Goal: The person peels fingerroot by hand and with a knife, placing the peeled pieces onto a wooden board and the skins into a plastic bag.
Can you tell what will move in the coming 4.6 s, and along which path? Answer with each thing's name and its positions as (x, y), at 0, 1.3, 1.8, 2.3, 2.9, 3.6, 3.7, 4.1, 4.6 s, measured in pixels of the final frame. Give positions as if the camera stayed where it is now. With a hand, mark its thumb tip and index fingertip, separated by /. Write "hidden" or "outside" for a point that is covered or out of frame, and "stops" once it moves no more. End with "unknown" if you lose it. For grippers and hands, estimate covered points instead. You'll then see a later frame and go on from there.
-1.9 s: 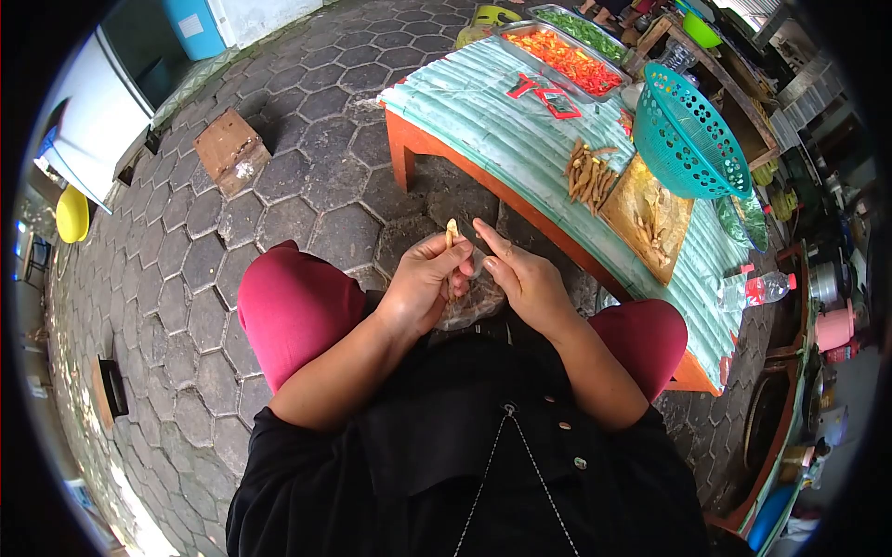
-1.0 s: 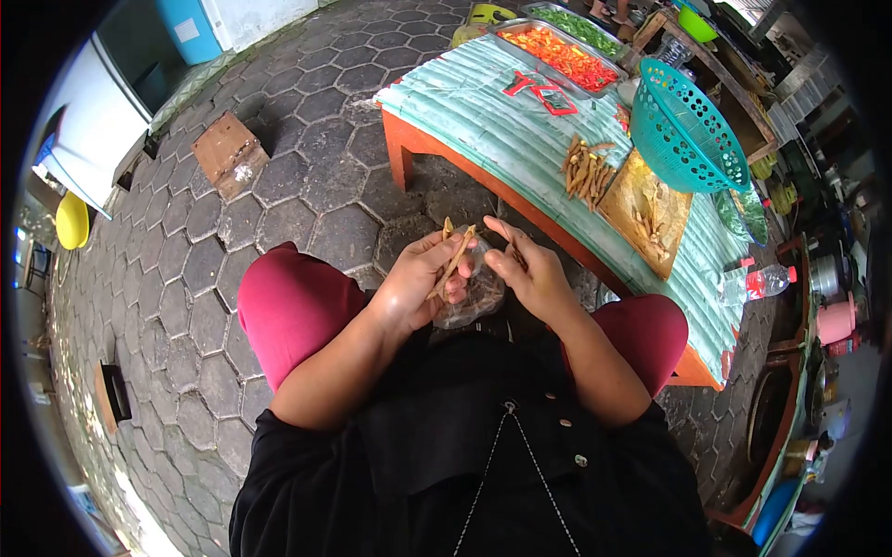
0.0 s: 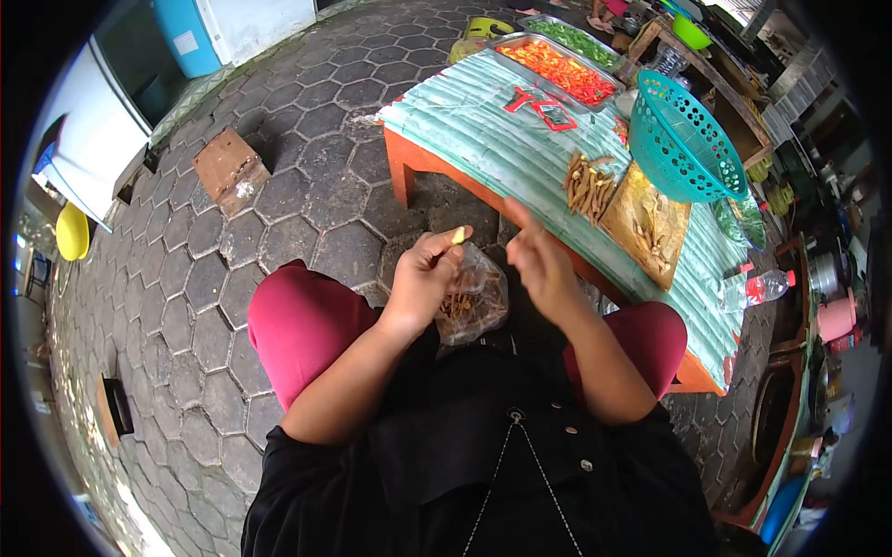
small knife with red handle: hidden (482, 259) (485, 263) (488, 263) (494, 251) (501, 296) (524, 300) (555, 274) (597, 238)
single fingerroot stick: (454, 245) (457, 275) (463, 274) (465, 274) (472, 265) (520, 209) (526, 202) (546, 179) (546, 179)
branched fingerroot cluster: (652, 223) (652, 223) (652, 223) (652, 223) (652, 223) (652, 223) (652, 223) (649, 234) (565, 159)
left hand: (461, 252)/(473, 242) (467, 265)/(479, 267) (473, 272)/(480, 268) (472, 270)/(477, 269) (468, 271)/(480, 260) (579, 162)/(562, 148) (624, 185)/(603, 169) (658, 247)/(643, 229) (560, 186)/(556, 166)
right hand: (512, 249)/(513, 206) (491, 278)/(485, 238) (494, 277)/(487, 245) (495, 275)/(486, 246) (500, 265)/(494, 238) (514, 317)/(512, 281) (525, 321)/(518, 290) (542, 325)/(540, 314) (594, 261)/(602, 241)

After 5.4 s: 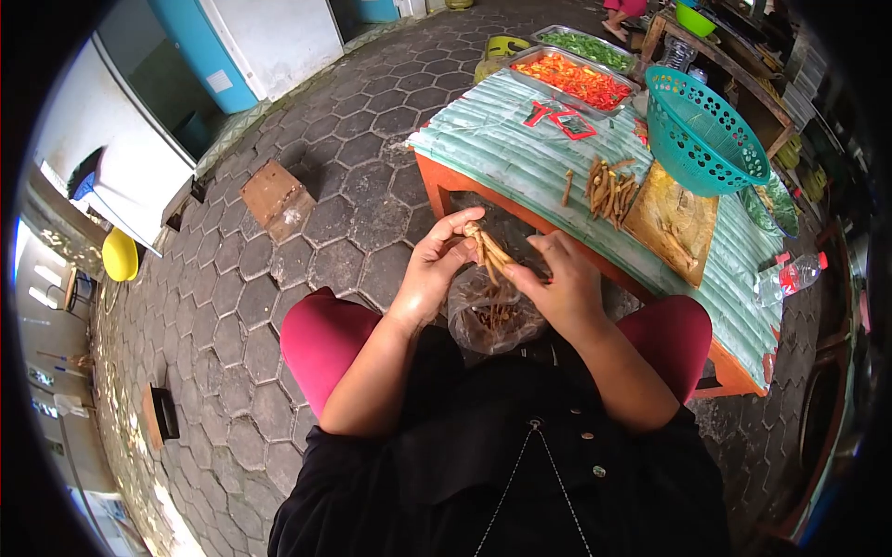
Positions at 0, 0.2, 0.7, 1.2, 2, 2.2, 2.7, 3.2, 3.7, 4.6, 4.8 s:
small knife with red handle: (545, 254) (524, 259) (537, 261) (511, 248) (512, 250) (518, 251) (510, 257) (502, 262) (495, 258) (509, 268) (508, 270)
branched fingerroot cluster: (488, 251) (492, 259) (493, 266) (484, 270) (489, 274) (490, 275) (451, 260) (467, 260) (468, 256) (487, 274) (482, 278)
left hand: (474, 244)/(481, 215) (482, 246)/(484, 218) (481, 240)/(488, 222) (487, 240)/(504, 233) (496, 260)/(502, 249) (499, 267)/(507, 252) (450, 244)/(466, 243) (465, 247)/(477, 256) (465, 247)/(472, 243) (481, 265)/(487, 266) (480, 264)/(491, 277)
right hand: (516, 269)/(531, 242) (511, 268)/(521, 259) (526, 257)/(528, 249) (519, 267)/(518, 219) (515, 259)/(513, 232) (517, 256)/(514, 237) (508, 278)/(499, 239) (509, 278)/(499, 236) (505, 273)/(496, 230) (509, 277)/(503, 256) (506, 275)/(502, 260)

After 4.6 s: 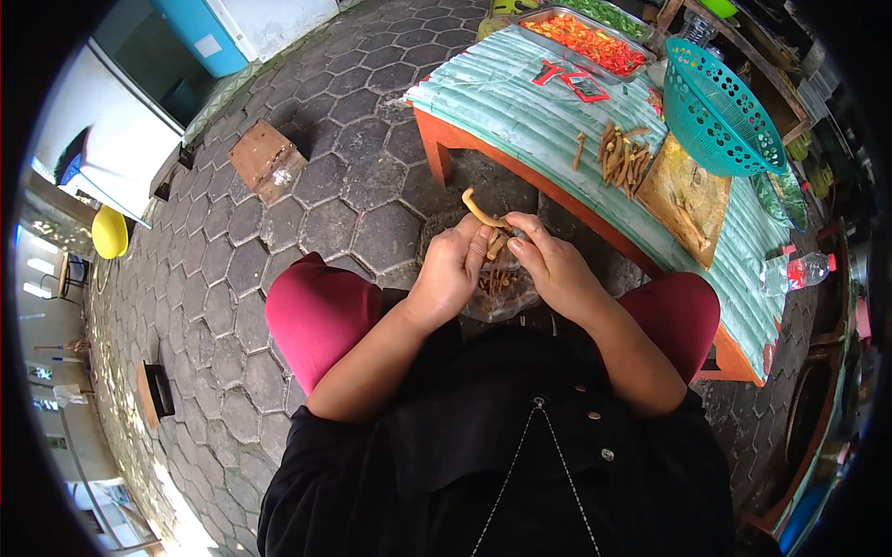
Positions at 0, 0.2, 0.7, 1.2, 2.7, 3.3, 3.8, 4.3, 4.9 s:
small knife with red handle: (519, 235) (518, 239) (561, 237) (514, 235) (509, 226) (512, 228) (506, 227) (505, 229) (527, 234)
branched fingerroot cluster: (493, 241) (488, 246) (478, 236) (472, 271) (473, 266) (472, 267) (472, 267) (468, 268) (464, 271)
long curved fingerroot piece: (482, 212) (472, 208) (556, 138) hidden hidden hidden hidden hidden hidden
left hand: (488, 232)/(494, 233) (488, 230)/(499, 245) (475, 217)/(496, 220) (495, 231)/(503, 256) (481, 231)/(502, 226) (482, 231)/(499, 233) (481, 231)/(498, 235) (480, 236)/(498, 231) (478, 244)/(501, 235)
right hand: (518, 246)/(512, 222) (516, 244)/(512, 227) (561, 209)/(526, 203) (524, 250)/(509, 207) (519, 242)/(510, 194) (519, 244)/(510, 196) (518, 247)/(510, 198) (518, 248)/(507, 201) (525, 252)/(509, 204)

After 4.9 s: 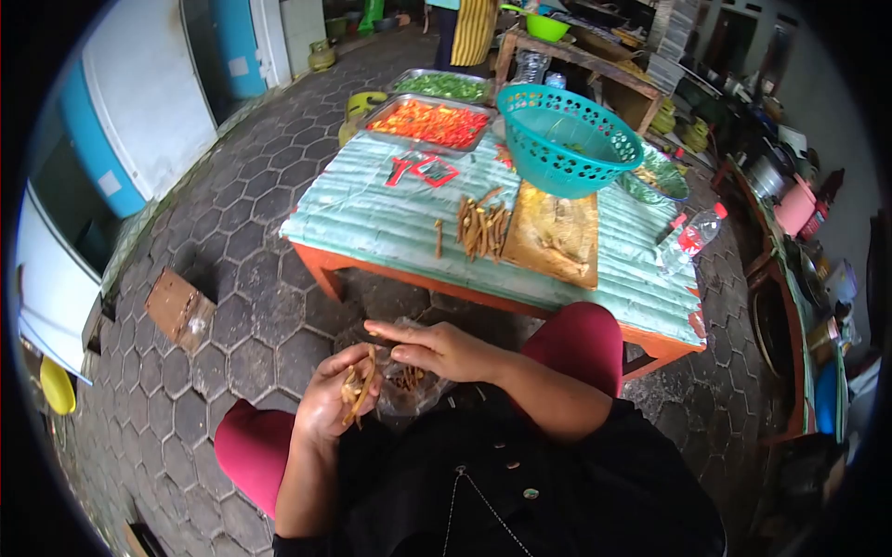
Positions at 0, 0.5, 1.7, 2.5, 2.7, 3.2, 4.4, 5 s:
small knife with red handle: (394, 343) hidden (376, 351) (384, 347) (403, 350) (374, 348) (377, 340) (379, 347)
branched fingerroot cluster: (357, 389) (356, 386) (364, 392) (361, 396) (365, 397) (378, 387) (383, 386) (387, 385)
left hand: (360, 363)/(378, 349) (361, 362)/(375, 347) (368, 365)/(385, 359) (366, 367)/(381, 357) (371, 367)/(385, 350) (377, 359)/(382, 349) stops

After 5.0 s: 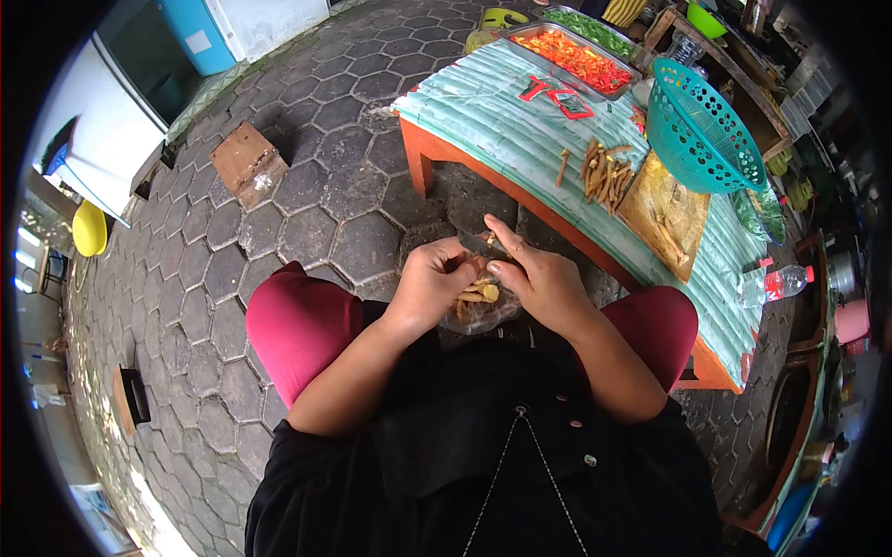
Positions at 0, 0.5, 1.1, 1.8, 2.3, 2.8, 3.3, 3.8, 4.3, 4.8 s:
small knife with red handle: (488, 249) (490, 247) (507, 250) (539, 270) (560, 284) (537, 280) (587, 246) (542, 251) (507, 253) (509, 260)
branched fingerroot cluster: (477, 292) (479, 291) (483, 290) (489, 283) (491, 263) (580, 156) (551, 200) (519, 268) (498, 272) (495, 280)
left hand: (481, 261)/(481, 265) (475, 261)/(478, 253) (482, 261)/(486, 248) (487, 253)/(496, 233) (506, 226)/(516, 213) (598, 138)/(591, 149) (561, 183)/(569, 178) (531, 256)/(542, 239) (503, 264)/(508, 264) (505, 280)/(508, 282)
right hand: (499, 265)/(493, 220) (500, 263)/(491, 224) (503, 261)/(499, 216) (530, 253)/(503, 225) (550, 246)/(523, 237) (546, 297)/(547, 269) (586, 271)/(593, 239) (546, 274)/(563, 219) (517, 282)/(526, 245) (528, 283)/(529, 268)

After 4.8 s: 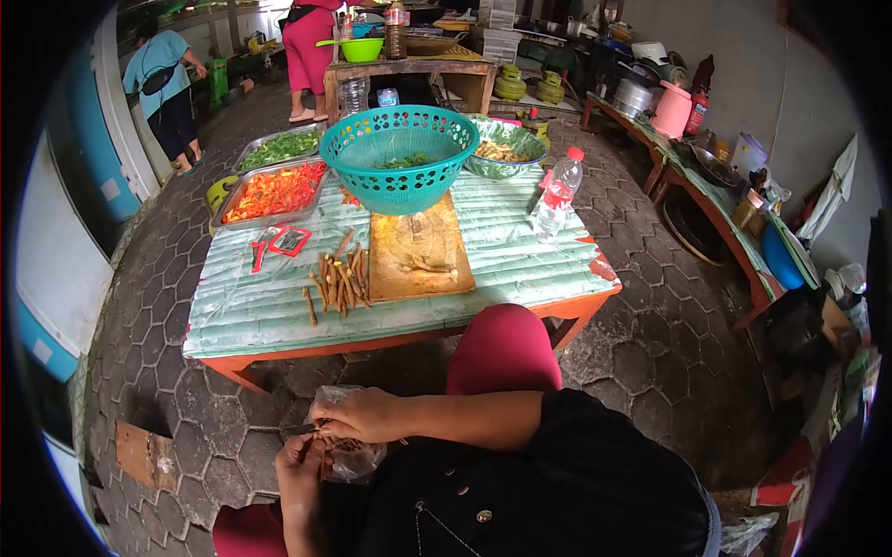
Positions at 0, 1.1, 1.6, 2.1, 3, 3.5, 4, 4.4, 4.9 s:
small knife with red handle: (304, 429) (313, 418) (301, 433) (299, 431) (294, 427) (293, 427) (287, 442) stops
branched fingerroot cluster: (312, 446) (292, 440) (307, 451) (311, 457) (327, 447) (300, 454) (301, 468) stops
left hand: (318, 441)/(322, 438) (267, 432)/(270, 424) (278, 432)/(284, 427) (287, 436)/(289, 427) (300, 441)/(300, 434) (272, 445)/(277, 430) (282, 445)/(285, 432) (286, 443)/(292, 434) (284, 444)/(291, 438)
right hand: (327, 433)/(324, 419) (323, 432)/(307, 409) (319, 440)/(286, 411) (317, 437)/(292, 415) (314, 432)/(302, 424) (301, 429)/(280, 411) (306, 446)/(275, 422) stops

